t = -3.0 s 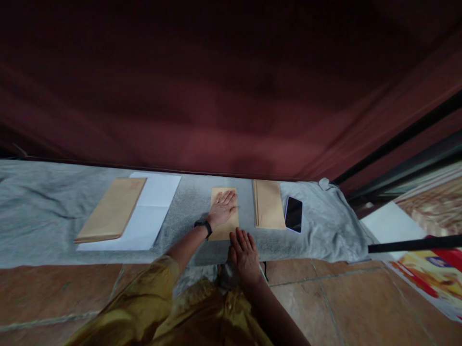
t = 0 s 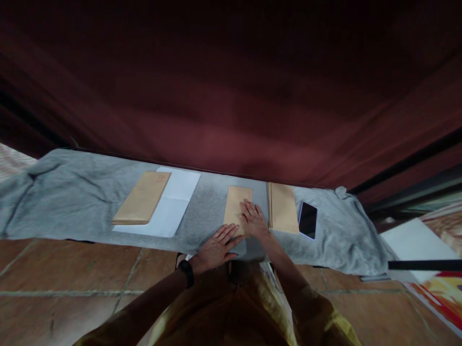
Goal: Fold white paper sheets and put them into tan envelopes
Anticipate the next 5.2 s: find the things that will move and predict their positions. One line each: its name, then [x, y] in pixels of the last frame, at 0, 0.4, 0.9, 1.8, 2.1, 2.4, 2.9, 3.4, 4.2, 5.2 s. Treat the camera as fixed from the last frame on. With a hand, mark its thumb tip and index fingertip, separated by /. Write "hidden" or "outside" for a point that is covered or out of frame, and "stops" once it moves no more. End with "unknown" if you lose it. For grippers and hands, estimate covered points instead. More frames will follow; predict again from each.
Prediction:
left hand: [237, 257]/[243, 238] [236, 256]/[243, 237] [236, 256]/[243, 237] [236, 255]/[244, 238] [235, 255]/[243, 238] [236, 256]/[244, 237] [236, 256]/[243, 238] [236, 256]/[242, 239] [233, 254]/[239, 238] [227, 237]/[231, 230]
right hand: [242, 216]/[241, 204] [242, 207]/[245, 196] [234, 208]/[232, 198] [231, 207]/[229, 197] [232, 206]/[229, 197] [236, 201]/[237, 191] [237, 214]/[238, 202] [240, 228]/[239, 215] [244, 253]/[243, 236] [253, 232]/[249, 230]

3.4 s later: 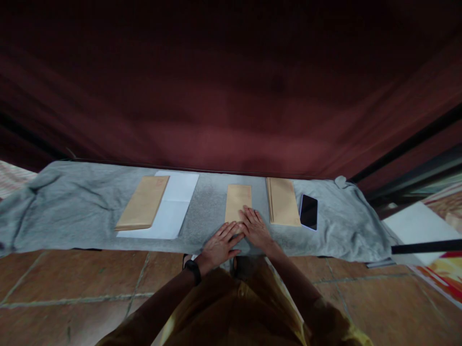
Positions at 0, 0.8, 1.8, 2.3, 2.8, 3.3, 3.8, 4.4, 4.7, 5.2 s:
tan envelope: [239, 207] [239, 208] [240, 208] [256, 205] [270, 203] [284, 201] stops
creased white paper sheet: [169, 201] [169, 201] [169, 201] [169, 201] [169, 201] [169, 201] [169, 201] [167, 203] [169, 202] [209, 208]
left hand: [240, 252]/[244, 235] [237, 250]/[241, 235] [229, 235]/[233, 228] [228, 236]/[232, 230] [227, 238]/[232, 229] [226, 238]/[232, 230] [208, 232]/[210, 221] [170, 231]/[174, 228] [163, 225]/[168, 223] [231, 234]/[236, 226]
right hand: [242, 225]/[240, 212] [247, 248]/[245, 232] [254, 228]/[251, 226] unknown

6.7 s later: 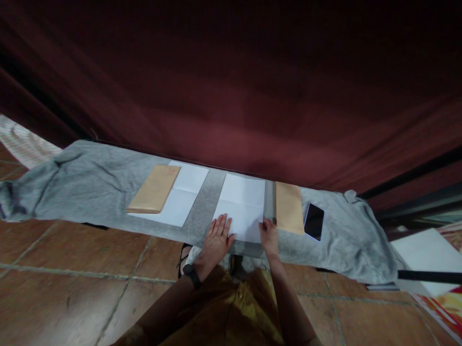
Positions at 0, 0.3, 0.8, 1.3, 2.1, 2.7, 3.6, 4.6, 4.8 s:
left hand: [233, 234]/[231, 220] [234, 235]/[237, 222] [233, 236]/[237, 222] [230, 236]/[236, 223] [233, 235]/[232, 217] [221, 231]/[217, 214] [230, 235]/[232, 219] [224, 231]/[219, 216] [222, 230]/[216, 216]
right hand: [262, 223]/[259, 222] [263, 225]/[263, 219] [240, 229]/[240, 217] [235, 229]/[234, 218] [249, 228]/[254, 216] [252, 229]/[259, 217] [237, 236]/[243, 222] [252, 237]/[261, 225] [253, 237]/[262, 224]

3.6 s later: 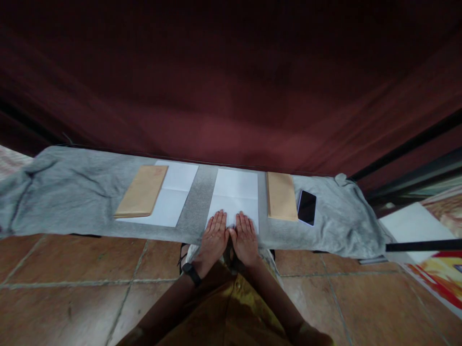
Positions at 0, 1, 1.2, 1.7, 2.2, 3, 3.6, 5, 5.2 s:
left hand: [225, 230]/[226, 214] [218, 227]/[212, 213] [216, 225]/[209, 212] [230, 217]/[233, 204] [228, 213]/[227, 200] [223, 211]/[219, 198] [221, 210]/[215, 198] [222, 202]/[217, 191] [221, 202]/[216, 191]
right hand: [232, 230]/[237, 216] [247, 229]/[255, 216] [248, 230]/[256, 216] [234, 214]/[235, 202] [235, 212]/[238, 201] [242, 212]/[250, 202] [245, 211]/[253, 200] [245, 201]/[253, 192] [245, 202]/[253, 192]

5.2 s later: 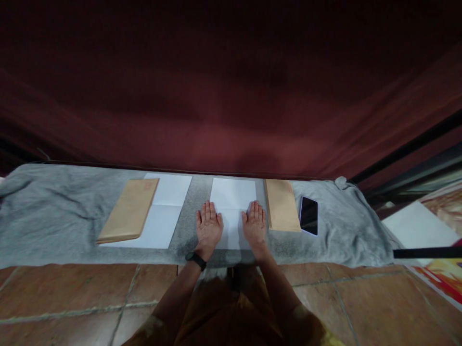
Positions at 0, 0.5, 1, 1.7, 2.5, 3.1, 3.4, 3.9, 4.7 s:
left hand: [218, 216]/[212, 204] [218, 215]/[212, 202] [230, 212]/[230, 200] [230, 211]/[230, 199] [221, 209]/[218, 197] [221, 208]/[216, 197] [229, 206]/[228, 194] [229, 204]/[230, 193] [224, 201]/[220, 190]
right hand: [244, 214]/[252, 203] [245, 212]/[253, 203] [233, 208]/[234, 199] [235, 208]/[236, 198] [244, 207]/[249, 197] [245, 206]/[251, 197] [238, 203]/[240, 193] [235, 202]/[236, 193] [243, 201]/[249, 192]

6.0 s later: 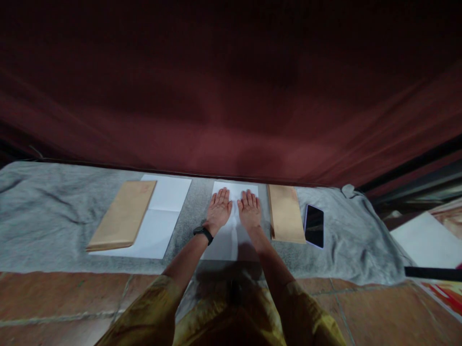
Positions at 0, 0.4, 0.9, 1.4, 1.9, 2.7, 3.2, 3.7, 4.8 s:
left hand: [230, 203]/[228, 191] [225, 202]/[220, 190] [224, 201]/[218, 191] [233, 198]/[236, 187] [233, 195]/[232, 185] [224, 193]/[220, 183] [219, 194]/[214, 184] [229, 217]/[230, 203] [214, 222]/[210, 209]
right hand: [241, 202]/[244, 193] [246, 202]/[254, 193] [248, 202]/[257, 194] [237, 197]/[237, 188] [239, 193]/[243, 185] [246, 194]/[255, 187] [248, 196]/[257, 189] [233, 212]/[235, 201] [248, 220]/[253, 209]

